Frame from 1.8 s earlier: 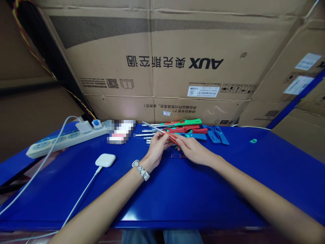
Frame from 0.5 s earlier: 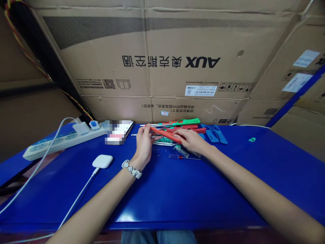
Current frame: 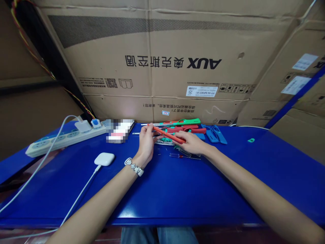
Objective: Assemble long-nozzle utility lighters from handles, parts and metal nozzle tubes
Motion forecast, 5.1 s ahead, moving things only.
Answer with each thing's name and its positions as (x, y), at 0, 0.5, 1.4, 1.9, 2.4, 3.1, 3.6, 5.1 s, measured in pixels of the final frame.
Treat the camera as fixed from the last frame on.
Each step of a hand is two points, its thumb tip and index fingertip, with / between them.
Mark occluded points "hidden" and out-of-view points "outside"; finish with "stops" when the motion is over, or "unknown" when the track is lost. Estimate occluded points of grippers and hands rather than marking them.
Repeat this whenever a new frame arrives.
red lighter handle shell half: (170, 136) (171, 132) (173, 130) (179, 127) (183, 142) (221, 142) (213, 126) (219, 132)
red lighter handle shell half: (170, 138) (151, 150) (144, 147) (138, 148) (176, 159) (220, 144) (210, 127) (217, 134)
lighter mechanism with metal nozzle: (151, 127) (148, 125) (173, 140) (171, 144) hidden hidden hidden hidden
left hand: (153, 123)/(153, 128) (158, 123)/(157, 125) (173, 141)/(171, 146) (171, 144)/(169, 143) (176, 120)/(177, 128) (212, 123)/(210, 127) (215, 145)/(213, 146) (182, 152)/(179, 151)
right hand: (176, 143)/(176, 144) (176, 133)/(173, 133) (177, 131)/(173, 131) (183, 131)/(181, 133) (181, 145)/(179, 143) (219, 148)/(217, 136) (215, 132)/(215, 126) (194, 143)/(191, 139)

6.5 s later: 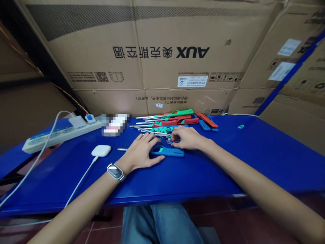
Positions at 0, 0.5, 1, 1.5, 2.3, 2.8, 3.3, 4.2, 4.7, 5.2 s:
left hand: (164, 157)/(161, 145) (178, 154)/(175, 147) (175, 152)/(172, 146) stops
right hand: (173, 144)/(174, 141) (179, 121)/(183, 121) (175, 126)/(179, 117) (174, 130)/(178, 123) (174, 129)/(184, 131) (174, 128)/(175, 130) (176, 127)/(178, 130) (178, 120)/(179, 125) (178, 125)/(176, 130) (175, 127)/(175, 128)

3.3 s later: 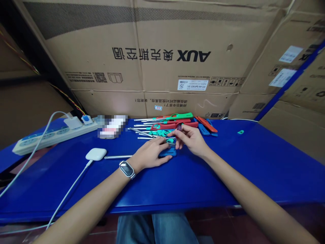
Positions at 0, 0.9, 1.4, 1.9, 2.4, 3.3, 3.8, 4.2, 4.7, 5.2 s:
right hand: (174, 132)/(176, 136) (176, 125)/(177, 130) (176, 131)/(174, 135) (173, 133)/(174, 133) (175, 130)/(177, 134) (173, 130)/(180, 129) (173, 130)/(180, 129) (176, 129)/(176, 131) (176, 130)/(174, 132) (178, 131)/(175, 131)

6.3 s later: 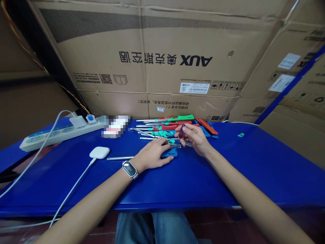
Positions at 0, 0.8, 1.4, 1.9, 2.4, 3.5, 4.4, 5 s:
small purple-handled screwdriver: (181, 133) (181, 135) (181, 136) (181, 134) (180, 136) (181, 139) (176, 140) (178, 139)
left hand: (174, 158)/(171, 151) (174, 156)/(171, 147) (187, 130)/(191, 129) (182, 130)/(189, 129) (180, 128)/(187, 126) (182, 132)/(181, 131) (182, 134)/(177, 132) (182, 134)/(179, 133)
right hand: (181, 128)/(178, 130) (180, 131)/(177, 130) (181, 133)/(177, 136) (173, 139)/(174, 137) (173, 137)/(177, 139) (175, 143)/(175, 137) (172, 144)/(177, 143) (174, 142)/(176, 143)

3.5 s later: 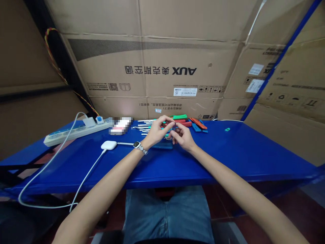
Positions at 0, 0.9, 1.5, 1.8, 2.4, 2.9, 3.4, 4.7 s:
small purple-handled screwdriver: (174, 129) (170, 130) (171, 129) (172, 128) (173, 128) (172, 124) (172, 127) (173, 135)
left hand: (174, 123)/(174, 123) (174, 125)/(171, 124) (174, 124)/(173, 125) (173, 124)/(176, 122) (175, 124)/(171, 123) (172, 122)/(174, 123) (170, 123)/(172, 125) (168, 144)/(168, 144)
right hand: (169, 131)/(170, 128) (167, 133)/(171, 133) (169, 131)/(171, 133) (169, 131)/(170, 133) (168, 130)/(171, 131) (168, 129)/(168, 129) (169, 128)/(170, 128) (170, 139)/(172, 137)

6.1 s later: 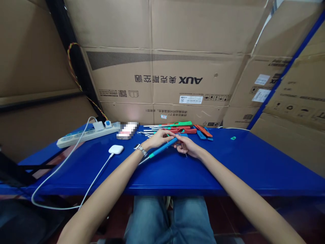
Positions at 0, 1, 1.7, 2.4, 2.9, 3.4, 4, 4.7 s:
blue long-nozzle lighter: (158, 150) (181, 161) (185, 164) (187, 161) (187, 161) (190, 162) (188, 161) (186, 155)
small purple-handled screwdriver: (184, 148) (185, 154) (187, 154) hidden hidden hidden hidden hidden
left hand: (176, 138)/(178, 140) (176, 138)/(175, 142) (180, 134)/(176, 142) (177, 139)/(176, 143) (178, 137)/(177, 143) (178, 139)/(177, 142) (177, 140)/(178, 142) (157, 140)/(158, 141)
right hand: (175, 136)/(174, 142) (176, 135)/(176, 140) (176, 134)/(176, 138) (178, 135)/(173, 138) (178, 134)/(173, 136) (179, 135)/(174, 138) (179, 134)/(178, 142) (185, 130)/(181, 133)

